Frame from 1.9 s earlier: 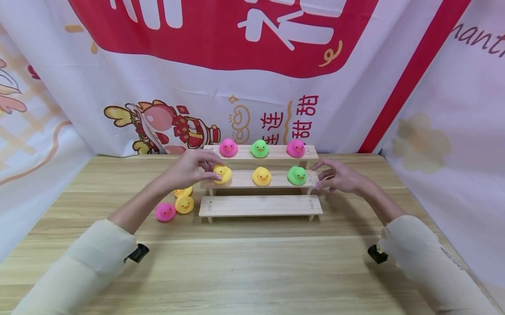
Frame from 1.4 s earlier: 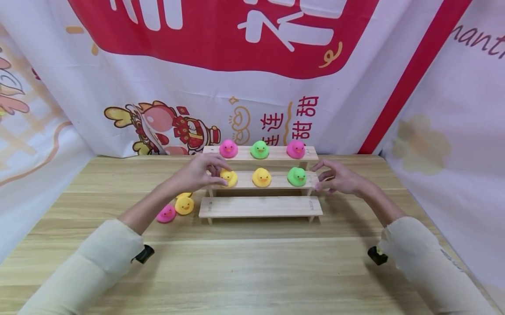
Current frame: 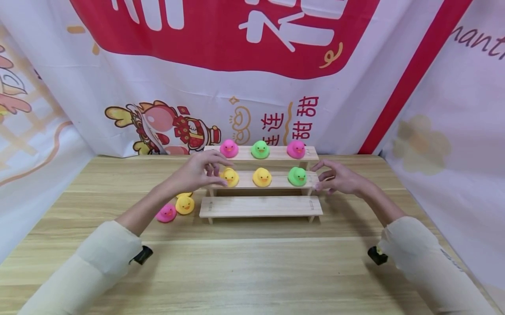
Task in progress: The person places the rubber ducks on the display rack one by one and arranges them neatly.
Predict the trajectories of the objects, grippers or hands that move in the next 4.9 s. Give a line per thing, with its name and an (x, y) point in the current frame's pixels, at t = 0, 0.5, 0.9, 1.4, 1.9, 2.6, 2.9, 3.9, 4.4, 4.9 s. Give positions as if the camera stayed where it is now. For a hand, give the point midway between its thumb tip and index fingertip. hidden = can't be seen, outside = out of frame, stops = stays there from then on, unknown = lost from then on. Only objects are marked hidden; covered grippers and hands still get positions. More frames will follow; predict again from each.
yellow rubber duck: (184, 193) (184, 193) (184, 193) (184, 193) (183, 189) (181, 188) (180, 189) (183, 179) (187, 179) (193, 181)
left hand: (226, 175) (198, 171) (180, 177) (175, 187) (178, 188) (179, 190) (178, 189) (180, 179) (182, 180) (188, 182)

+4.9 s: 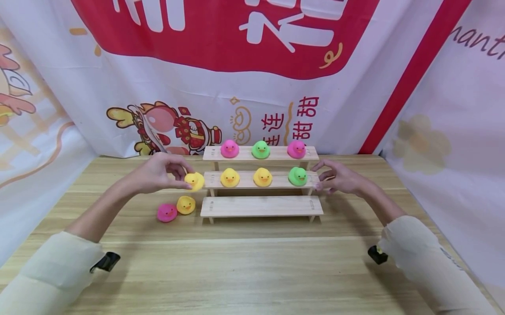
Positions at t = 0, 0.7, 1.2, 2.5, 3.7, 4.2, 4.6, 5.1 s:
yellow rubber duck: (194, 181) (210, 192) (230, 197) (283, 204) (302, 203) stops
left hand: (189, 182) (205, 192) (224, 198) (282, 204) (303, 205) (303, 203) (299, 202) (278, 206)

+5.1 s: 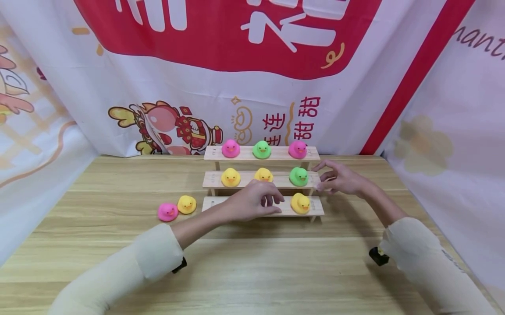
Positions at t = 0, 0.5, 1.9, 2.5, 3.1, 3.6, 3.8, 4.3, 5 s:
yellow rubber duck: (187, 204) (187, 204) (187, 204) (188, 204) (187, 202) (188, 198) (189, 196) (189, 193) (190, 192)
left hand: (278, 206) (252, 206) (188, 197) (189, 204) (188, 202) (187, 198) (187, 196) (188, 193) (187, 191)

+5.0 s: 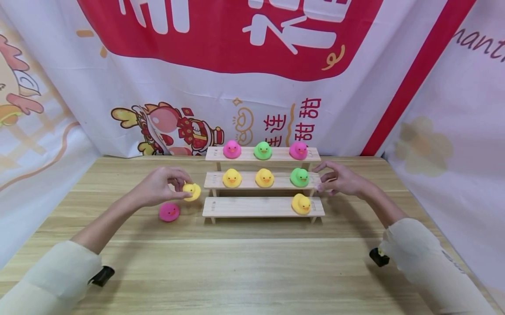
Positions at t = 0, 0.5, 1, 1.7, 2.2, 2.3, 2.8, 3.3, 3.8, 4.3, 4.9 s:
yellow rubber duck: (192, 192) (196, 195) (203, 199) (217, 202) (230, 202) (233, 202) (235, 202) (241, 206) (253, 205) (266, 206) (270, 205)
left hand: (189, 191) (195, 195) (202, 198) (216, 202) (229, 201) (232, 201) (234, 201) (241, 205) (253, 205) (267, 206) (271, 204)

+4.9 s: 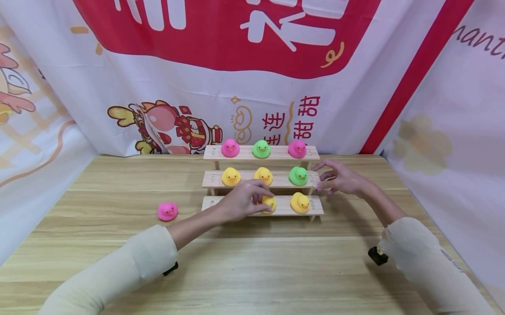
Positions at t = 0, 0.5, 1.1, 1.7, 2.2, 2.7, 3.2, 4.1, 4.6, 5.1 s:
left hand: (270, 204) (269, 204) (267, 202) (251, 200) (226, 200) (200, 197) (177, 199) (170, 209) stops

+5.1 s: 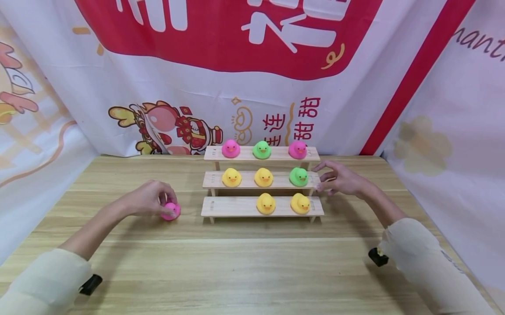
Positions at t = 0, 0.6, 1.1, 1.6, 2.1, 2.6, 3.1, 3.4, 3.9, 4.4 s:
pink rubber duck: (170, 211) (178, 205) (183, 204) (192, 204) (199, 203) (213, 206) (225, 206) (231, 206) stops
left hand: (174, 210) (176, 205) (182, 205) (192, 203) (199, 203) (211, 205) (223, 204) (227, 205) (231, 205) (231, 205)

